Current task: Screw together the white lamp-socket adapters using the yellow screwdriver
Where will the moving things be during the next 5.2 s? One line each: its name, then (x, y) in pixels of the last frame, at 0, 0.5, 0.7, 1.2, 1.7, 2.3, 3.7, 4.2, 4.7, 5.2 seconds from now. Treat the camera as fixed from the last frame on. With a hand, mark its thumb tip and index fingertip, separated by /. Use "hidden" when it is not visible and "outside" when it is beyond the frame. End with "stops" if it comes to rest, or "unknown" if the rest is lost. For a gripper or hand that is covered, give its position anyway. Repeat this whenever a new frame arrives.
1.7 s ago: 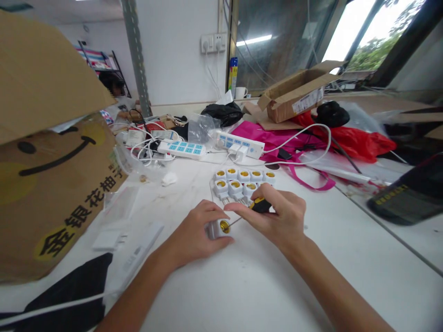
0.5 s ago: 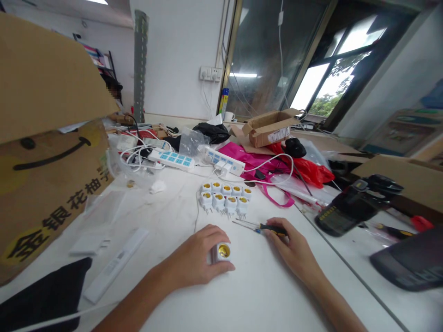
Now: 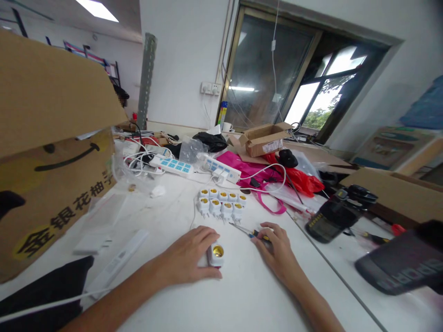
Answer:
small clear and blue screwdriver: (251, 236) (251, 236) (251, 236) (220, 205) (222, 224) (219, 227) (213, 230) stops
left hand: (220, 283)/(222, 242) (211, 268)/(217, 245) (209, 271)/(215, 249) (205, 269)/(214, 248) (213, 262)/(213, 245) (213, 263)/(213, 242) (214, 261)/(215, 239) (214, 261)/(216, 238) (213, 262)/(215, 239) (213, 261)/(212, 244)
right hand: (255, 238)/(259, 239) (252, 242)/(255, 242) (253, 240)/(253, 239) (226, 195)/(227, 199) (225, 213)/(221, 210) (220, 220)/(216, 215) (214, 227)/(208, 218) (208, 231)/(209, 220) (208, 231)/(208, 220) (210, 228)/(211, 221)

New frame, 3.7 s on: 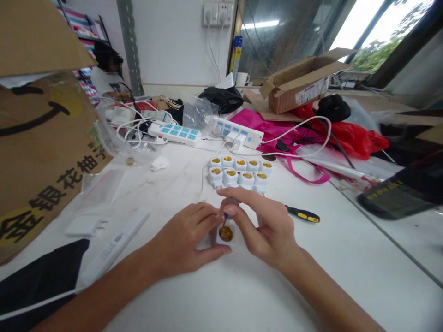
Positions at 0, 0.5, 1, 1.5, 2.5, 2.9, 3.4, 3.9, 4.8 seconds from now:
white lamp-socket adapter: (225, 236) (225, 235) (225, 235) (225, 235) (221, 223) stops
small clear and blue screwdriver: (227, 214) (227, 210) (226, 210) (224, 210) (223, 200) stops
left hand: (230, 248)/(230, 221) (230, 248)/(231, 220) (229, 250)/(231, 220) (228, 246)/(226, 226) (225, 231)/(223, 219) stops
right hand: (228, 209)/(217, 197) (218, 215)/(219, 200) (219, 215)/(217, 200) (222, 211)/(222, 201) (215, 208)/(220, 196) (222, 208)/(216, 193) (215, 208)/(221, 193) (215, 209)/(222, 194) (218, 205)/(221, 193)

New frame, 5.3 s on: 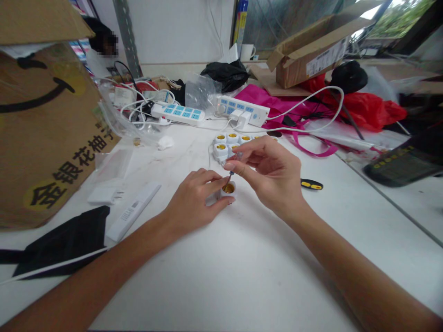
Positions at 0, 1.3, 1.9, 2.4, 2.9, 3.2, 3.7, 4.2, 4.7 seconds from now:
left hand: (231, 198)/(231, 184) (232, 198)/(230, 186) (232, 198)/(231, 187) (232, 198)/(231, 187) (233, 199)/(231, 186) (232, 199)/(231, 187) (231, 198)/(229, 189) (231, 199)/(230, 187) (226, 191)/(229, 175)
right hand: (225, 169)/(235, 154) (223, 170)/(233, 157) (224, 168)/(230, 155) (229, 168)/(228, 154) (230, 166)/(229, 159) (225, 170)/(237, 160) (228, 171)/(225, 154) (227, 168)/(232, 153) (234, 170)/(240, 150)

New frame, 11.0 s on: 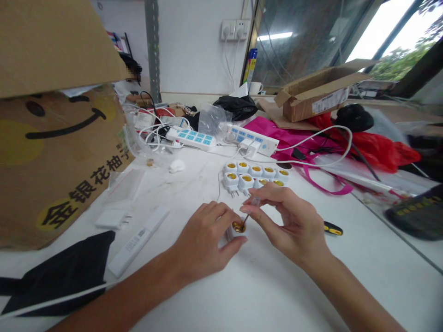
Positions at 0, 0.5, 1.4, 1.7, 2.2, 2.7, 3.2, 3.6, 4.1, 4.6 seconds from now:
small clear and blue screwdriver: (250, 211) (250, 211) (254, 211) (260, 209) (260, 212) (259, 213) stops
right hand: (246, 211)/(249, 197) (246, 208)/(252, 197) (253, 207)/(255, 195) (252, 208)/(256, 194) (258, 208)/(259, 194) (250, 210)/(259, 197) (256, 215)/(255, 197) (249, 215)/(253, 197) (251, 225)/(263, 206) (250, 208)/(269, 207)

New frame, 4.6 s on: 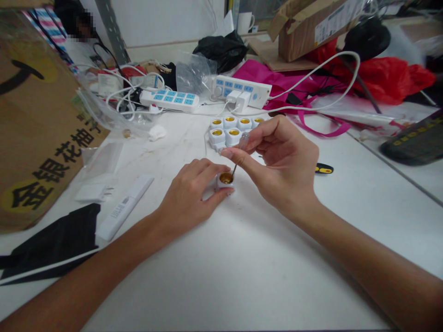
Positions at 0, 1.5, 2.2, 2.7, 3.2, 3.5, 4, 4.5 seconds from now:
white lamp-socket adapter: (225, 182) (215, 168) (227, 187) stops
small clear and blue screwdriver: (238, 159) (238, 162) (253, 138) (260, 145) (249, 156) (247, 161) (250, 165) (253, 165)
left hand: (230, 189)/(228, 175) (221, 176)/(221, 159) (235, 195)/(233, 178) (222, 172)/(218, 164) (219, 171)/(217, 165) (219, 172)/(217, 166) (219, 173)/(217, 168) (217, 168)/(215, 165)
right hand: (225, 151)/(248, 148) (220, 171)/(218, 162) (260, 138)/(247, 141) (243, 147)/(244, 147) (245, 158)/(240, 155) (245, 171)/(242, 168) (250, 173)/(241, 163) (259, 159)/(260, 153)

